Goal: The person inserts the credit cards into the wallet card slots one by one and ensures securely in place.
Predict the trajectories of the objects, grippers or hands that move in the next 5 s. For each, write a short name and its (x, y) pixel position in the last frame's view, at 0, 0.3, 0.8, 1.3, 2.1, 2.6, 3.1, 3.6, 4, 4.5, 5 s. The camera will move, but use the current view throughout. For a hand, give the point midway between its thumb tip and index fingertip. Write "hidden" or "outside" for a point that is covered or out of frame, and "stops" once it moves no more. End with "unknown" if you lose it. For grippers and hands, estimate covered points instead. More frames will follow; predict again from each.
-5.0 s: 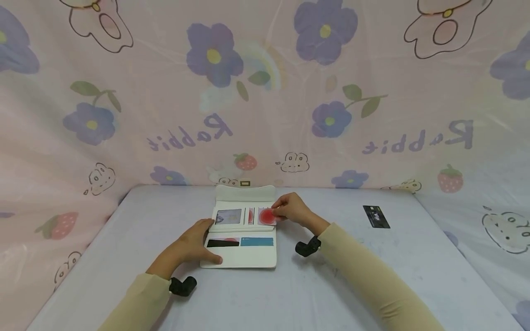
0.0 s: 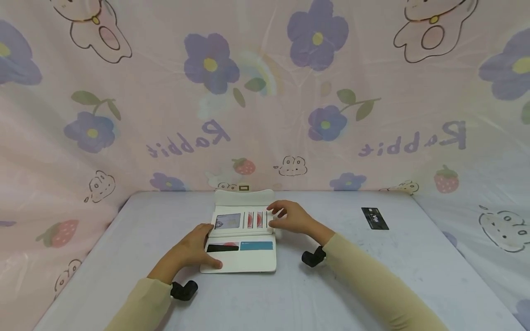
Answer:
right hand: (270, 219) (278, 217) (293, 216) (313, 216) (349, 217) (363, 217) (368, 219) stops

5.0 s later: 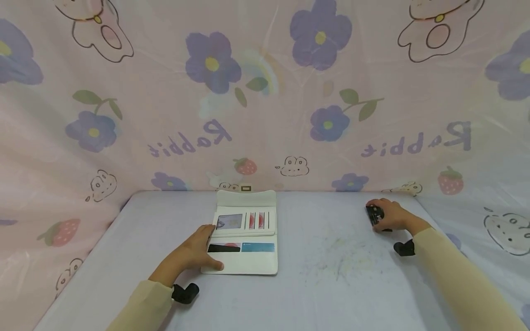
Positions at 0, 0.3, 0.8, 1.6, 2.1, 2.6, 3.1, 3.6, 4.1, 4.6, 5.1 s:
black VIP card: (378, 217) (380, 217) (384, 218) (375, 216) (357, 217) (340, 216) (324, 215) (309, 216) (296, 215) (288, 214) (284, 215)
right hand: (374, 219) (375, 217) (384, 210) (375, 205) (363, 204) (352, 207) (338, 208) (322, 209) (307, 210) (300, 210) (297, 212)

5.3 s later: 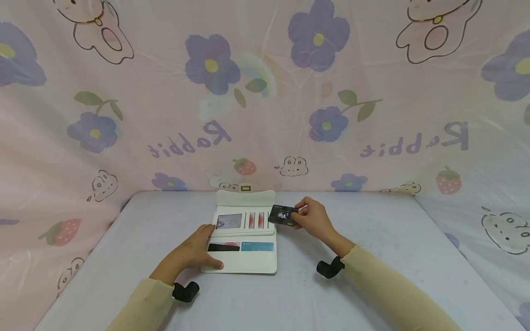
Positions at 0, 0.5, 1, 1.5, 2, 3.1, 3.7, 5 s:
right hand: (296, 213) (297, 217) (297, 221) (292, 222) stops

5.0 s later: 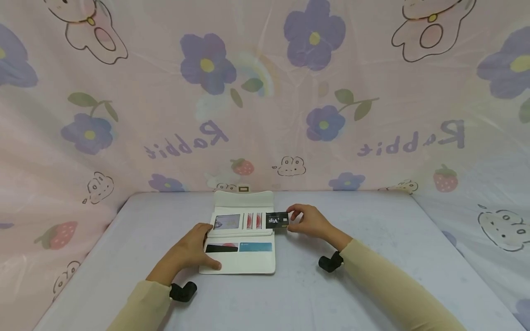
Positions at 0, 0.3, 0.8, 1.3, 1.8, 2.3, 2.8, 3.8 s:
right hand: (289, 223) (287, 222) (283, 222) (276, 222) stops

